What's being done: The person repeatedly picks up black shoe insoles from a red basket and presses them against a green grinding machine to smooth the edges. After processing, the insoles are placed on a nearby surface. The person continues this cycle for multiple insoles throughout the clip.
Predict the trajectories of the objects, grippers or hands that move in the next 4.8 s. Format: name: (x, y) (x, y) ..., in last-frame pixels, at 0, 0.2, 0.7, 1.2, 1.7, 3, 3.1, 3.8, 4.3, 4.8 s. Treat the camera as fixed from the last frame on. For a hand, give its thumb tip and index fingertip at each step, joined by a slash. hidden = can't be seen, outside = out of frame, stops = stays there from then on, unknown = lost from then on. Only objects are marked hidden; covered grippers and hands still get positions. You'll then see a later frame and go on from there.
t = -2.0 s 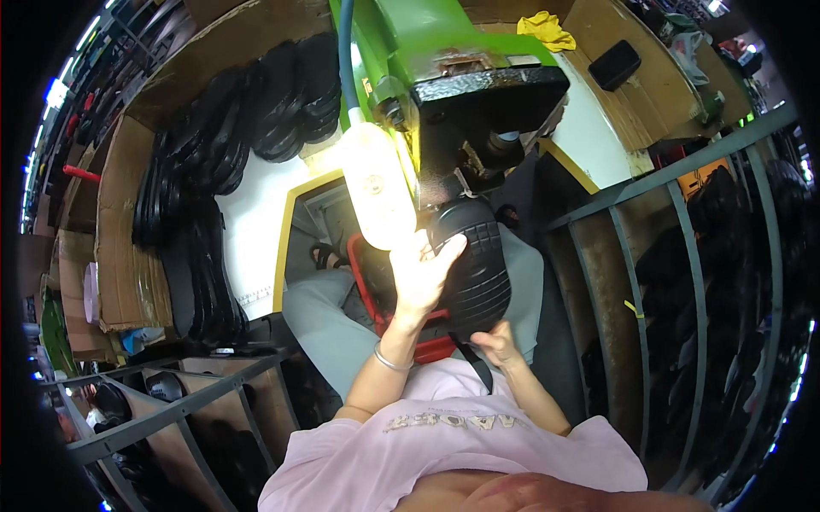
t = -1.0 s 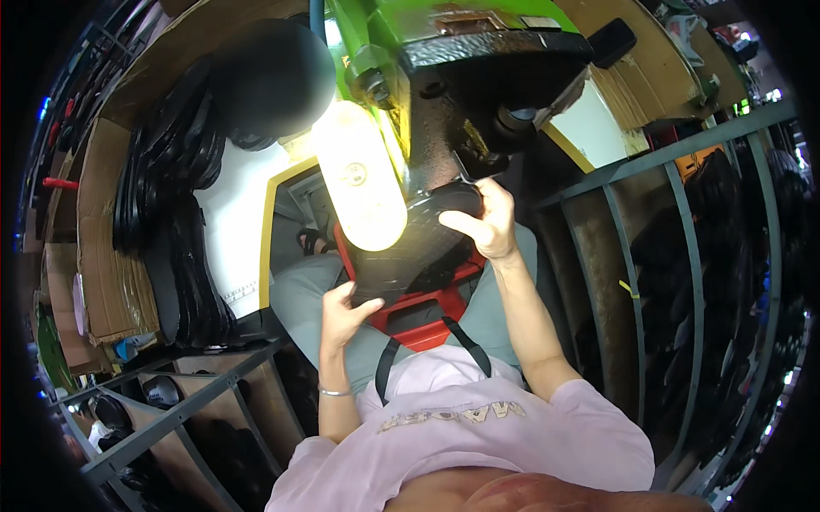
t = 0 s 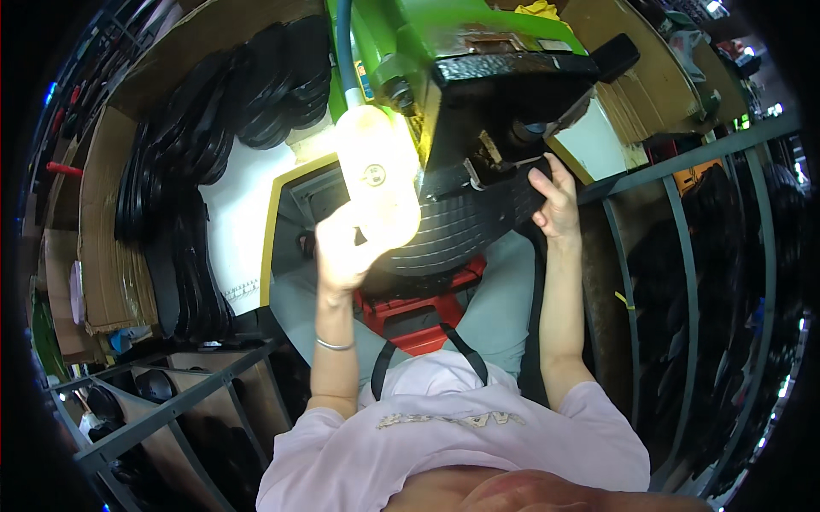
black shoe sole: (448, 228) (414, 233) (410, 257) (534, 73) hidden hidden hidden hidden hidden hidden
black shoe sole: (191, 269) (191, 269) (191, 269) (191, 269) (188, 299) (436, 229) (429, 230) (447, 254) (454, 225) (399, 255)
left hand: (395, 234)/(382, 209) (330, 232)/(322, 206) (395, 309)/(388, 309) (202, 298)/(167, 287) (228, 328)/(219, 330) (367, 251)/(350, 230) (355, 253)/(339, 236) (435, 238)/(426, 223) (397, 233)/(382, 208) (325, 292)/(318, 283)
right hand: (534, 173)/(531, 158) (494, 192)/(495, 174) (423, 225)/(440, 205) (551, 119)/(556, 106) (463, 256)/(462, 223) (517, 208)/(522, 187) (507, 210)/(513, 188) (461, 315)/(458, 298) (541, 171)/(536, 159) (430, 223)/(444, 212)

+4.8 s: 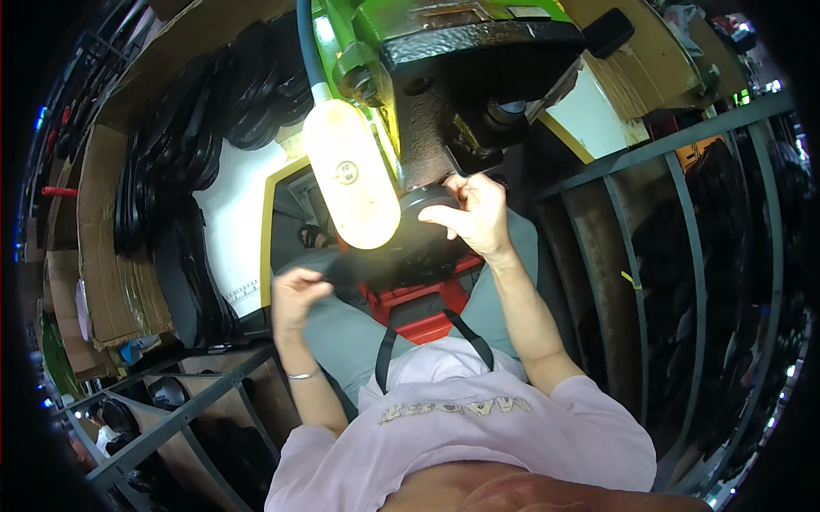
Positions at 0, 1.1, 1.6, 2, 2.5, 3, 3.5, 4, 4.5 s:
black shoe sole: (397, 246) hidden hidden hidden hidden hidden hidden hidden (561, 40)
black shoe sole: (182, 282) (411, 265) (467, 245) (451, 207) (401, 242) (456, 242) (422, 221) (413, 241) (597, 88)
left hand: (327, 286)/(319, 278) (410, 277)/(390, 268) (428, 229)/(417, 222) (397, 219)/(378, 200) (345, 291)/(339, 274) (437, 219)/(426, 203) (354, 255)/(340, 233) (405, 287)/(401, 278) (209, 312)/(165, 302)
right hand: (426, 212)/(440, 199) (453, 331)/(439, 259) (508, 290)/(498, 265) (537, 157)/(540, 141) (430, 218)/(438, 180) (470, 295)/(466, 279) (501, 177)/(506, 156) (413, 217)/(451, 183) (572, 142)/(595, 128)

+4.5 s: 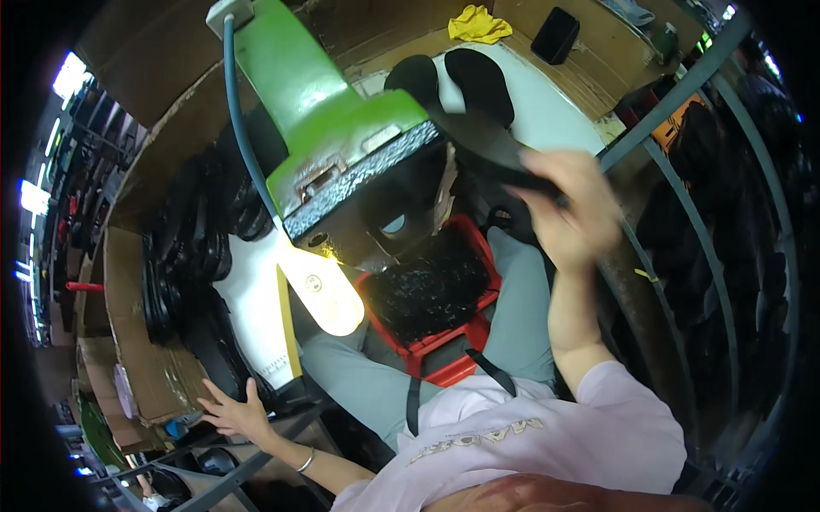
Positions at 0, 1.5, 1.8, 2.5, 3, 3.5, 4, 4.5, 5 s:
black shoe sole: (215, 352) (482, 273) (458, 249) (428, 290) (472, 269) (384, 299) (422, 292) (484, 84) (482, 80)
black shoe sole: hidden (219, 360) (219, 360) (219, 360) (219, 360) (219, 360) (219, 360) (223, 348) (412, 340)
left hand: (246, 387)/(204, 382) (437, 292)/(417, 280) (418, 286)/(402, 269) (433, 287)/(423, 273) (437, 282)/(420, 267) (320, 313)/(310, 295) (413, 334)/(402, 318) (260, 379)/(235, 373) (415, 339)/(400, 339)
right hand: (521, 181)/(535, 162) (553, 282)/(549, 263) (537, 199)/(534, 183) (426, 266)/(435, 233) (545, 242)/(544, 228) (446, 249)/(447, 225) (436, 285)/(442, 259) (497, 138)/(500, 117) (460, 365)/(442, 306)

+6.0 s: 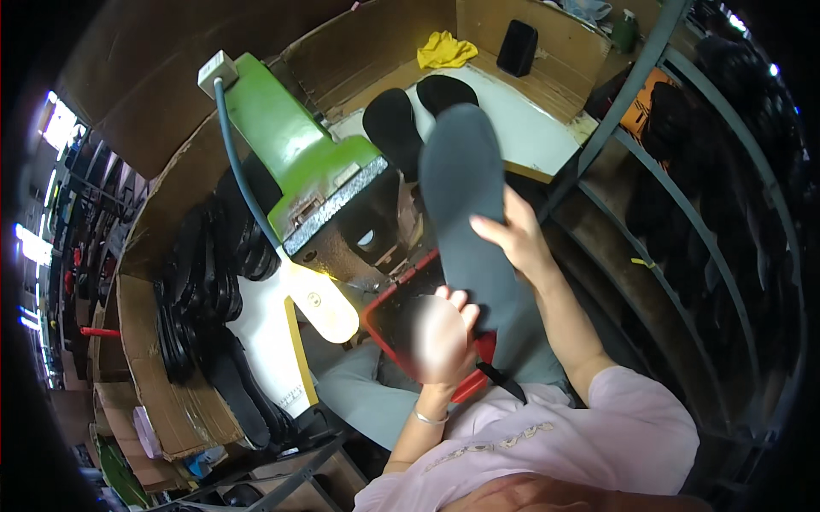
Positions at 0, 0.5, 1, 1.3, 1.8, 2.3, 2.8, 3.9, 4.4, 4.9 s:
black shoe sole: (236, 388) (228, 395) (228, 395) (236, 387) (448, 323) (457, 306) (446, 306) (390, 307) (412, 318) (461, 287)
left hand: (464, 317)/(469, 309) (286, 409)/(253, 405) (271, 416)/(258, 414) (273, 414)/(267, 407) (460, 316)/(447, 310) (436, 305)/(424, 296) (447, 312)/(419, 299) (364, 336)/(350, 324) (424, 295)/(415, 290) (432, 304)/(415, 297)
right hand: (475, 221)/(473, 183) (415, 132)/(419, 114) (473, 234)/(467, 223) (456, 331)/(449, 325) (475, 359)/(465, 325) (521, 327)/(514, 308) (501, 333)/(494, 316) (474, 245)/(475, 222) (428, 284)/(440, 252) (538, 251)/(543, 239)

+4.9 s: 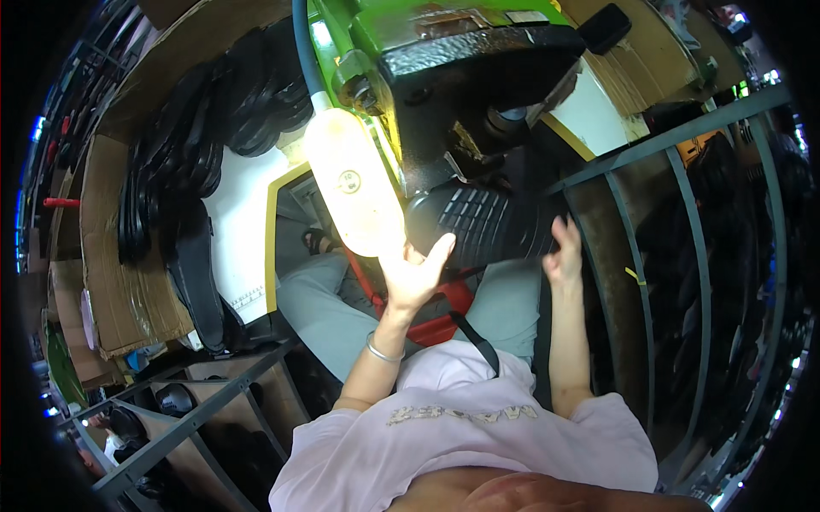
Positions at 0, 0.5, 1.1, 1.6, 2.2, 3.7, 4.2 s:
black shoe sole: (487, 225) (393, 235) (443, 215) (410, 222) (599, 106) (534, 48) hidden
black shoe sole: (195, 279) (195, 279) (195, 279) (195, 279) (195, 279) (228, 254) (445, 261)
left hand: (442, 233)/(427, 219) (309, 229)/(302, 211) (379, 258)/(368, 250) (342, 232)/(331, 221) (225, 322)/(196, 312) (257, 309)/(255, 290) (460, 282)/(432, 229)
right hand: (556, 219)/(559, 209) (479, 184)/(485, 165) (514, 174)/(520, 158) (505, 161)/(504, 157) (645, 147)/(663, 142) (548, 99)/(553, 79) (475, 251)/(475, 237)

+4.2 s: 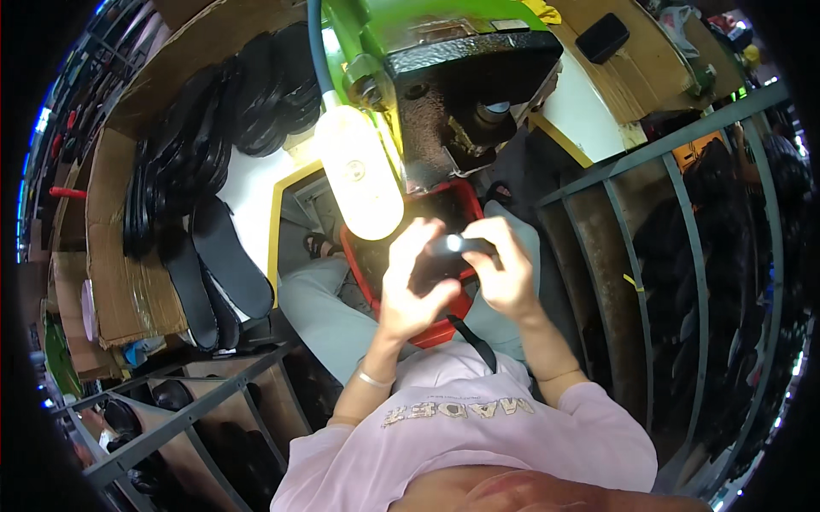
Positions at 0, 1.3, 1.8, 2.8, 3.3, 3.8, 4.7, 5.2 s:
black shoe sole: (442, 260) (426, 255) (529, 59) hidden hidden hidden hidden hidden
black shoe sole: (229, 259) (229, 259) (237, 251) (478, 238) (472, 201) (480, 198) (432, 238) (469, 229)
left hand: (457, 281)/(430, 229) (417, 257)/(397, 235) (264, 303)/(252, 284) (424, 236)/(414, 228) (438, 231)/(422, 221) (431, 228)/(404, 211) (435, 243)/(431, 231) (430, 236)/(415, 220)
right hand: (471, 250)/(471, 235) (469, 244)/(469, 220) (556, 95)/(555, 81) (533, 270)/(531, 252) (547, 186)/(544, 176) (567, 159)/(576, 139) (440, 218)/(456, 192) (533, 257)/(528, 244)

